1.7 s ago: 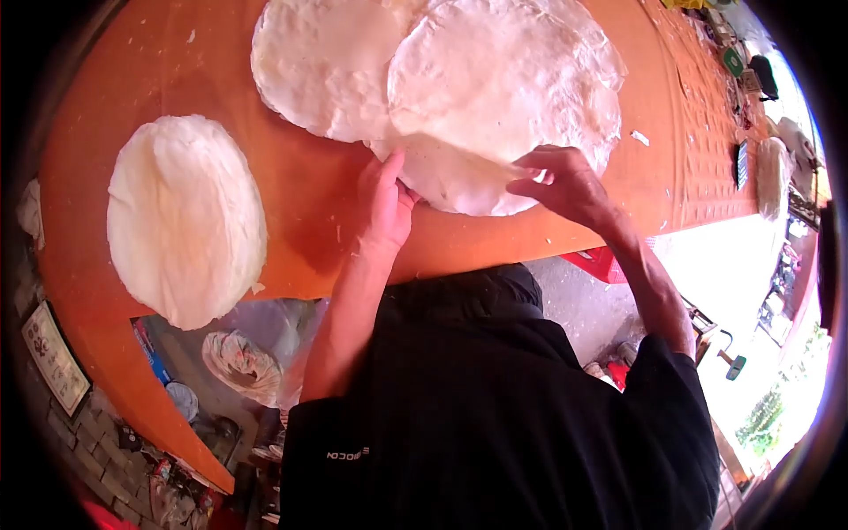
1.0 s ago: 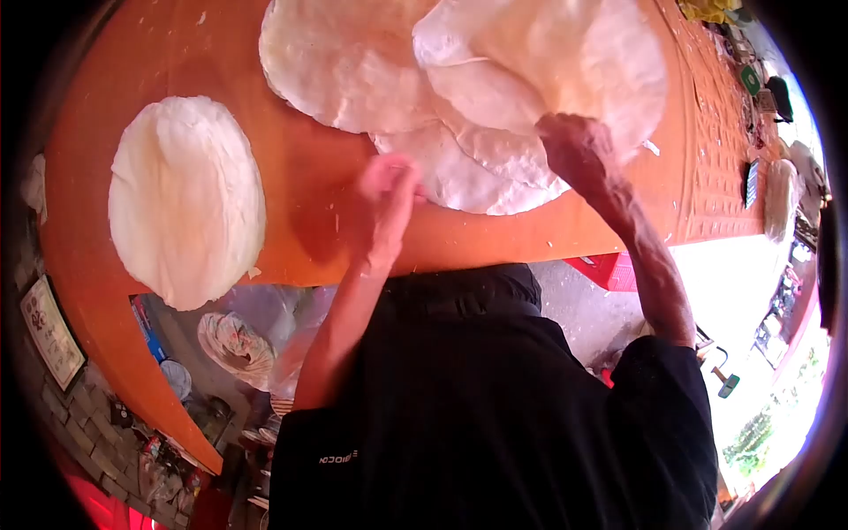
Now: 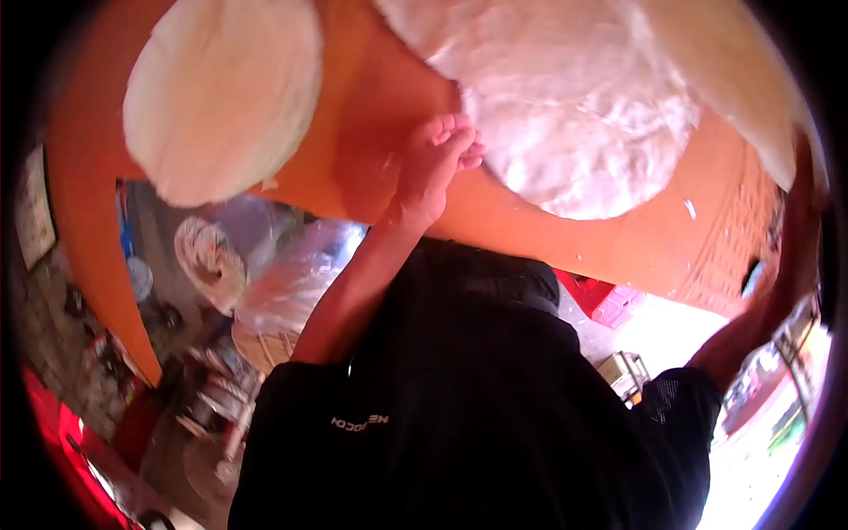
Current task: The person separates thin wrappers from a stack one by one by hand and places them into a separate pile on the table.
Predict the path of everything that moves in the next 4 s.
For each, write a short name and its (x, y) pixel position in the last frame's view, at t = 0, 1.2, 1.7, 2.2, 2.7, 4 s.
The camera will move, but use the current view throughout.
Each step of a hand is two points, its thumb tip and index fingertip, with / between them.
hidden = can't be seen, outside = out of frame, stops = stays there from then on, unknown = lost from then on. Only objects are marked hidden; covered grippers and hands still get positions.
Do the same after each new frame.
thin white round wrapper: (722, 73) outside outside outside outside (714, 10)
thin white round wrapper: (444, 24) (442, 48) (436, 41) (457, 56) (465, 46) hidden
left hand: (473, 127)/(473, 124) (456, 63)/(462, 68) (457, 43)/(472, 48) (421, 60)/(421, 58) (405, 48)/(399, 48) (503, 98)/(511, 100)
right hand: (782, 147)/(781, 121) (533, 45)/(533, 51) (529, 47)/(525, 38) (545, 46)/(537, 43) (528, 33)/(516, 26) unknown

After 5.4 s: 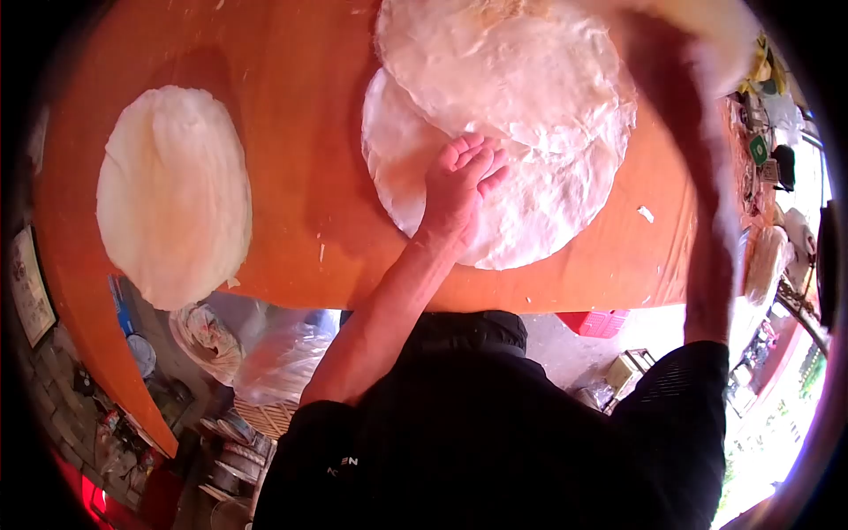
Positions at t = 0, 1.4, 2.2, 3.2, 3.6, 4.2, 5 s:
thin white round wrapper: (696, 26) (496, 55) (495, 57) (489, 144) (484, 154) (642, 153) (490, 111)
thin white round wrapper: (504, 64) (486, 115) hidden hidden hidden hidden hidden
thin white round wrapper: (510, 185) (510, 185) (510, 185) (510, 185) (473, 240) hidden hidden
left hand: (486, 151)/(483, 141) (440, 148)/(443, 143) (438, 136)/(439, 139) (398, 222)/(387, 216) (402, 228)/(413, 229) (420, 207)/(440, 194) (416, 204)/(413, 212)
right hand: (629, 43)/(621, 32) (533, 128)/(519, 116) (565, 113)/(550, 91) (529, 238)/(515, 221) (493, 251)/(490, 234) (686, 177)/(706, 188) (577, 188)/(580, 183)

